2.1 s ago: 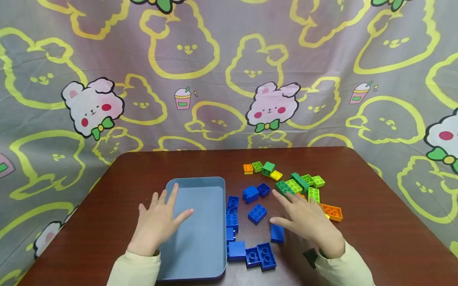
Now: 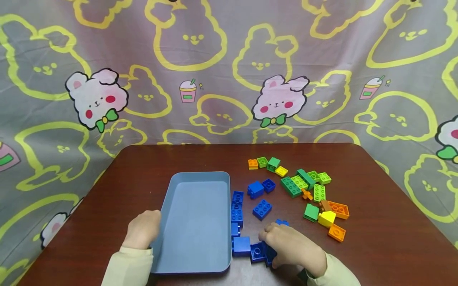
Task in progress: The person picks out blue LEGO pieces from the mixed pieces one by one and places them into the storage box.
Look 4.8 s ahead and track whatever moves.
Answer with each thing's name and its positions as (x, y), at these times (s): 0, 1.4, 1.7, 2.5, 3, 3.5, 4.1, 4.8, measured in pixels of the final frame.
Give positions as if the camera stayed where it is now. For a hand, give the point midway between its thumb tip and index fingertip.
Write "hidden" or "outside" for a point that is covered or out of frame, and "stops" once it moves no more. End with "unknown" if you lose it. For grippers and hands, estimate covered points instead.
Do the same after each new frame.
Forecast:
flat blue 2x3 LEGO brick: (269, 253) (255, 233) (244, 233) (203, 239) (190, 255) (186, 260) stops
right hand: (267, 258) (253, 234) (240, 231) (200, 251) (186, 269) (180, 274) stops

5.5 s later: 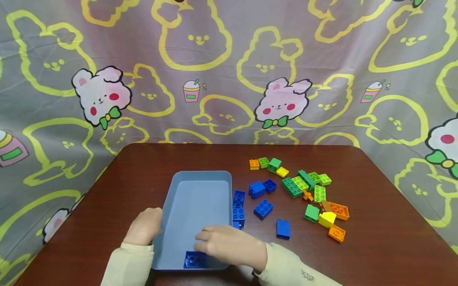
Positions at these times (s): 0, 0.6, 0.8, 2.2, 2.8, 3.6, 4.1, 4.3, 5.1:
tall narrow blue LEGO brick: (283, 229) (283, 229) (283, 229) (283, 229) (283, 230) (281, 230) (282, 230) (281, 230) (274, 225)
right hand: (200, 252) (229, 234) (239, 232) (282, 234) (283, 236) (280, 235) (280, 235) (278, 234) (270, 226)

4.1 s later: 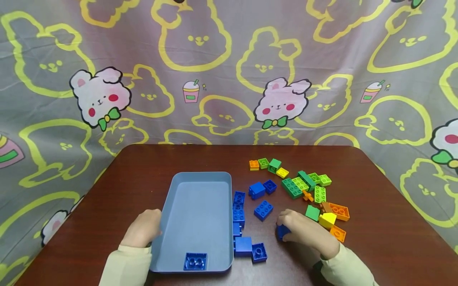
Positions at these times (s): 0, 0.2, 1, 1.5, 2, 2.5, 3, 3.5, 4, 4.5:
tall narrow blue LEGO brick: (283, 231) (282, 231) (275, 226) (266, 222) (255, 218) (241, 218) (226, 222) (214, 227) (203, 234) (196, 240)
right hand: (280, 236) (279, 234) (271, 227) (263, 224) (251, 219) (238, 220) (223, 224) (211, 230) (201, 237) (193, 243)

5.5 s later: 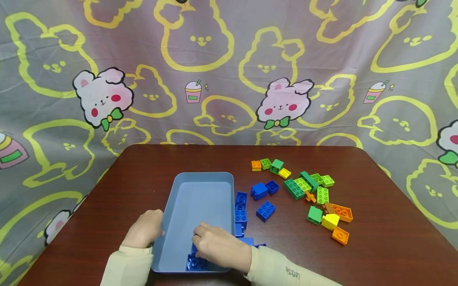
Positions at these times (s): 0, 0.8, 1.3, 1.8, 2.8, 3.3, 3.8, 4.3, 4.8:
right hand: (194, 251) (194, 252) (202, 245) (218, 242) (244, 255) (247, 253) (247, 253) (248, 250) (247, 245)

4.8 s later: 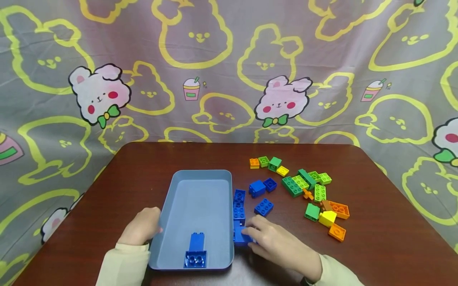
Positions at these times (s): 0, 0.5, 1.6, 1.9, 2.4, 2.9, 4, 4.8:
tall blue 2x2 LEGO block: (242, 235) (238, 231) (210, 222) (205, 220) (196, 222) stops
right hand: (245, 242) (241, 238) (212, 227) (206, 225) (198, 226) (195, 226) (196, 227) (207, 222)

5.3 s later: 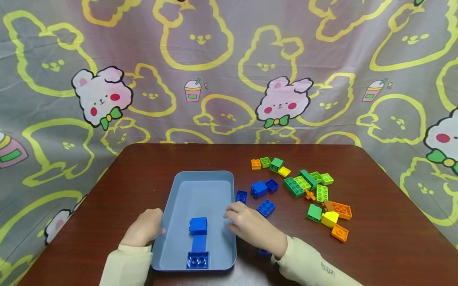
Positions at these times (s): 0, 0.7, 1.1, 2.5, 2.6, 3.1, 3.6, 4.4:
small dark blue 2x2 LEGO brick: (265, 252) (265, 252) (265, 252) (262, 245) (261, 244) (254, 237) (248, 227) (228, 211)
right hand: (224, 224) (242, 229) (251, 236) (256, 251) (256, 250) (249, 243) (244, 229) (223, 215)

